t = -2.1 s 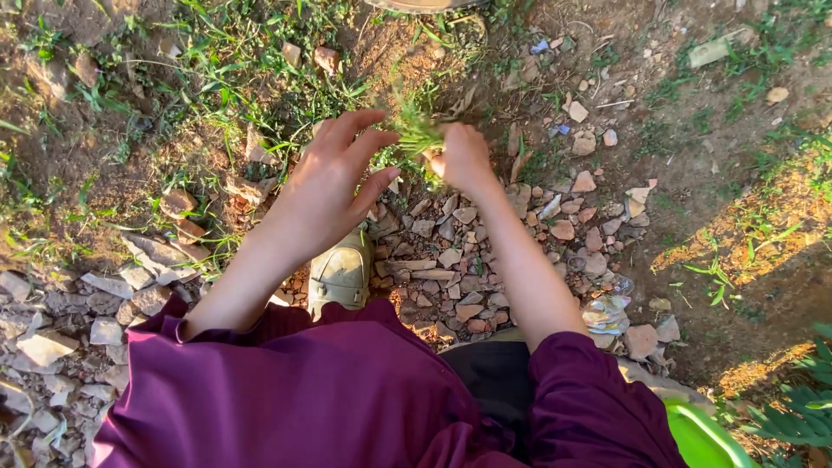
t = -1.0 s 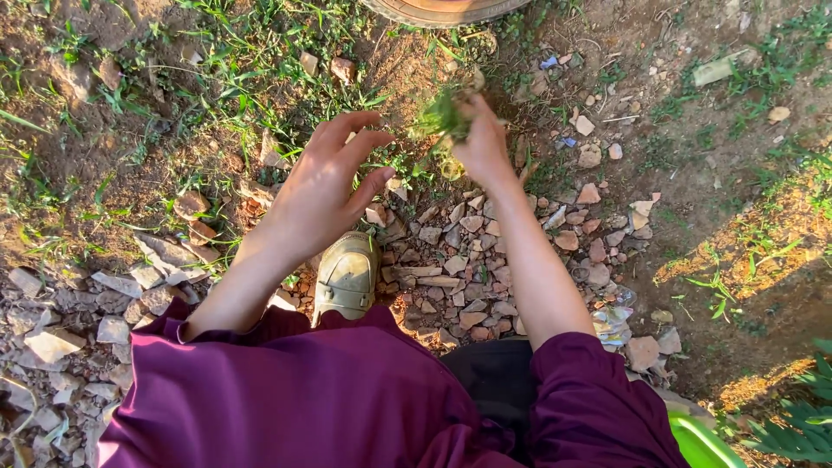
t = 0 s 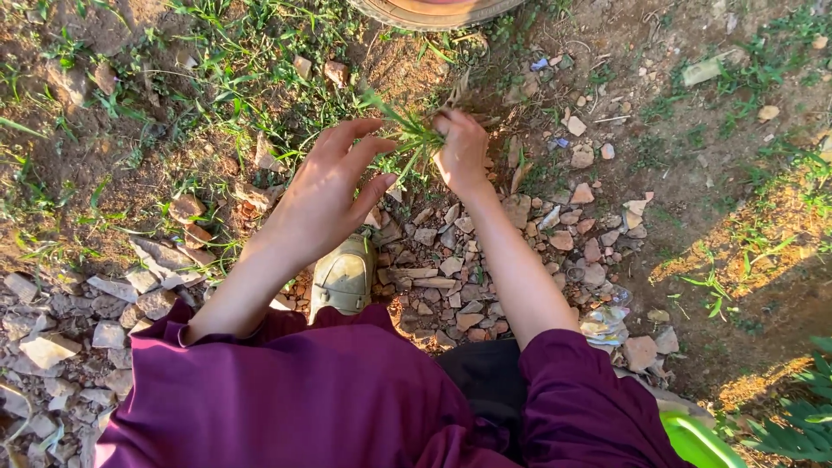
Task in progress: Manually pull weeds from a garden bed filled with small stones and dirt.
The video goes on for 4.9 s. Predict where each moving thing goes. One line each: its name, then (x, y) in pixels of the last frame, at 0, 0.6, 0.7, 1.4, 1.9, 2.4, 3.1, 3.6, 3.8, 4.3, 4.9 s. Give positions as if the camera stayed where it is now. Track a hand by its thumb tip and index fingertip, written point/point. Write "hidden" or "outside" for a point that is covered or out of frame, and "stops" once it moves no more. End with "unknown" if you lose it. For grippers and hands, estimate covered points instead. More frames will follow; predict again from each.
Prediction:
bunch of green weeds: (415, 133) (460, 99) (436, 107) (515, 73) (457, 92) (428, 181) (419, 200) (442, 160) (417, 203) (439, 173) (378, 172)
left hand: (393, 179)/(390, 145) (390, 177)/(386, 142) (391, 178)/(389, 142) (385, 176)/(380, 144) (391, 177)/(388, 145) (389, 165)/(383, 131) (388, 168)/(382, 133) (388, 162)/(383, 127) (379, 160)/(374, 128) (371, 156)/(364, 125) (317, 162)/(337, 133)
right hand: (445, 129)/(433, 121) (461, 110)/(462, 95) (458, 111)/(452, 100) (486, 83)/(491, 67) (465, 109)/(467, 96) (459, 177)/(440, 167) (449, 197)/(434, 179) (454, 170)/(456, 163) (453, 186)/(434, 177) (458, 186)/(446, 177) (420, 164)/(411, 157)

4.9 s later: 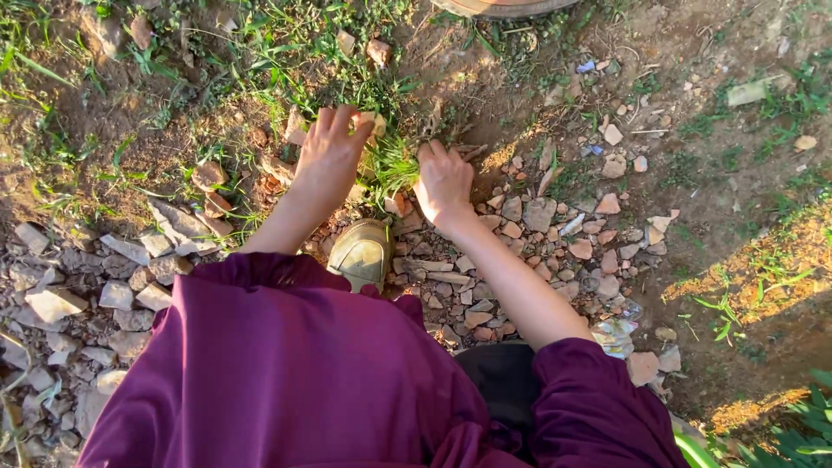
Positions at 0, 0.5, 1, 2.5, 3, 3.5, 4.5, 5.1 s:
bunch of green weeds: (397, 166) (439, 131) (409, 136) (421, 159) (417, 182) (425, 152) (388, 164) (390, 202)
left hand: (340, 148)/(364, 121) (357, 143)/(366, 117) (328, 149)/(316, 119) (355, 157)/(350, 154) (350, 194)/(380, 173) (349, 188)/(355, 194) (333, 188)/(328, 172) (311, 211)/(302, 182)
right hand: (439, 162)/(431, 155) (440, 153)/(435, 144) (426, 159)/(436, 156) (456, 157)/(444, 153) (462, 152)/(445, 159) (436, 168)/(436, 163) (404, 175)/(405, 167) (412, 190)/(415, 197)

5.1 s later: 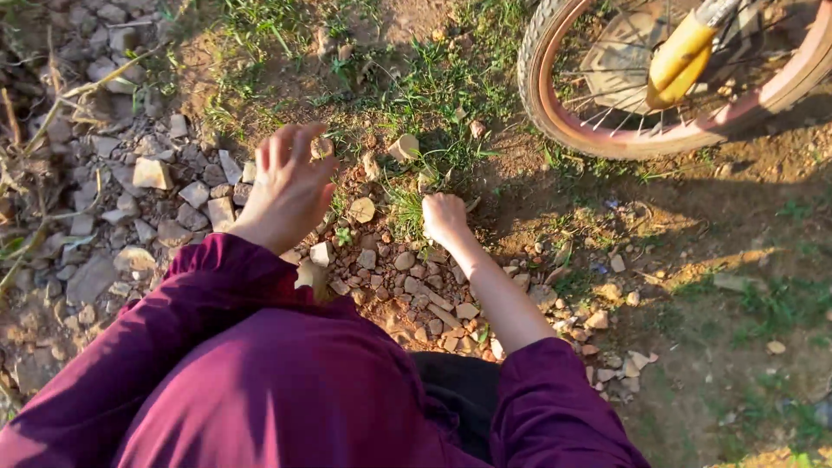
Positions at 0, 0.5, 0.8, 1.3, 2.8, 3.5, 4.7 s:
bunch of green weeds: (410, 212) (398, 137) (481, 180) hidden hidden hidden hidden
bunch of green weeds: hidden hidden hidden (371, 218) (343, 220) (345, 214) (395, 191)
left hand: (333, 195)/(335, 166) (247, 163)/(236, 143) (257, 213)/(254, 189) (265, 224)/(263, 201) (260, 222)/(258, 200) (258, 222)/(256, 201) (256, 215)/(255, 194)
right hand: (434, 208)/(434, 217) (414, 174)/(429, 151) (439, 186)/(486, 187) (366, 232)/(375, 223) (367, 233)/(363, 225) (375, 230)/(370, 223) (385, 204)/(390, 195)

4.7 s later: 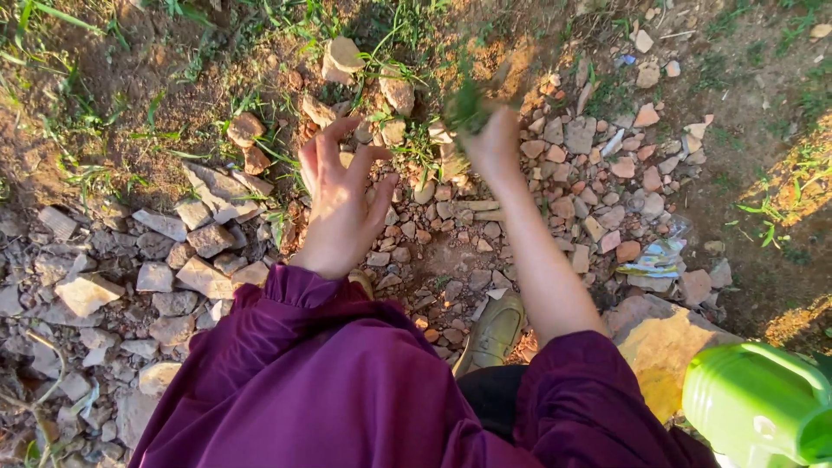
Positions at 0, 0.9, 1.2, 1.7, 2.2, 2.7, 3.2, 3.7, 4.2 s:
bunch of green weeds: (464, 108) (436, 108) (419, 104) (456, 79) (407, 103) (426, 120) (411, 130) (469, 118) (411, 157)
left hand: (392, 178)/(385, 154) (388, 175)/(378, 154) (385, 177)/(376, 152) (381, 177)/(373, 151) (371, 173)/(363, 150) (379, 173)/(369, 150) (377, 176)/(370, 150) (375, 186)/(369, 161) (384, 212)/(384, 189)
right hand: (459, 127)/(460, 115) (435, 128)/(427, 117) (418, 121)/(422, 112) (428, 100)/(455, 88) (422, 116)/(429, 102) (442, 123)/(442, 119) (457, 126)/(446, 128) (475, 139)/(474, 126) (459, 158)/(440, 142)

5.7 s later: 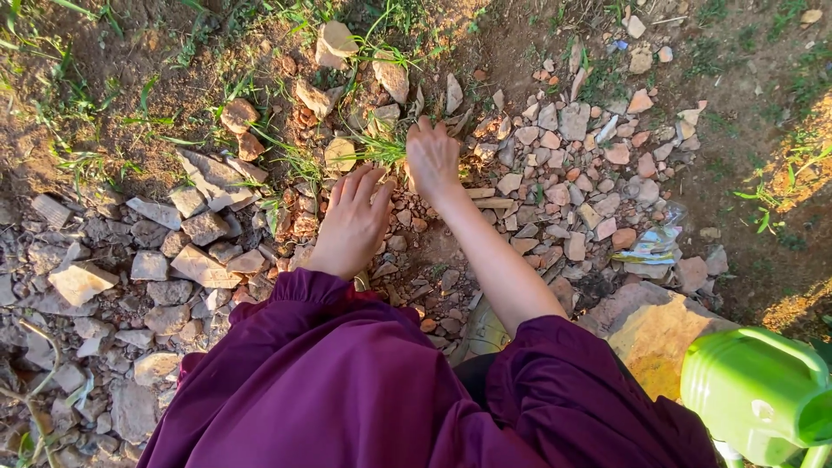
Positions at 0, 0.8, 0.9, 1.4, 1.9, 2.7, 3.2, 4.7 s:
bunch of green weeds: (386, 148) (393, 150) (394, 149) (404, 137) (397, 140) (394, 147) (464, 86) (403, 167)
left hand: (387, 208)/(389, 179) (373, 190)/(407, 145) (378, 189)/(401, 142) (385, 260)/(389, 234) (377, 257)/(388, 232) (392, 258)/(399, 231) (385, 239)/(388, 208) (314, 192)/(296, 165)
right hand: (433, 148)/(424, 144) (423, 142)/(425, 151) (427, 144)/(429, 153) (431, 153)/(437, 149) (430, 153)/(436, 151) (428, 144)/(417, 130) (461, 111)/(465, 108) (436, 165)/(425, 159)

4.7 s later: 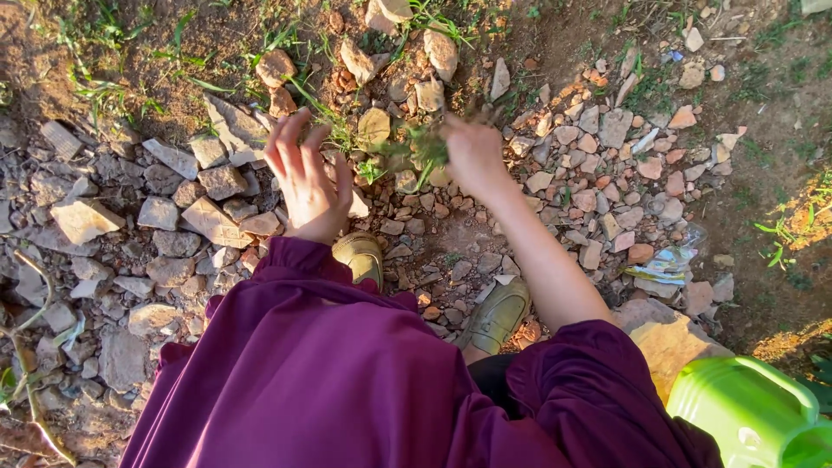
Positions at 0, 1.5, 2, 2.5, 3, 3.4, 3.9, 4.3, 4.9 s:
bunch of green weeds: (426, 147) (337, 172) (344, 155) (326, 135) (352, 85) (319, 149) (323, 98) (294, 178) (296, 159)
left hand: (337, 158)/(325, 126) (299, 203)/(288, 165) (353, 245)/(351, 220) (347, 233)/(343, 194) (343, 228)/(340, 194) (356, 240)/(359, 202) (356, 240)/(357, 193) (349, 239)/(345, 197) (343, 235)/(339, 197)
right hand: (461, 150)/(450, 142) (357, 144)/(360, 145) (362, 139)/(357, 130) (370, 108)/(369, 116) (366, 96)/(368, 98) (346, 117)/(341, 116) (321, 112)/(318, 110) (299, 146)/(301, 149) (318, 129)/(312, 130)

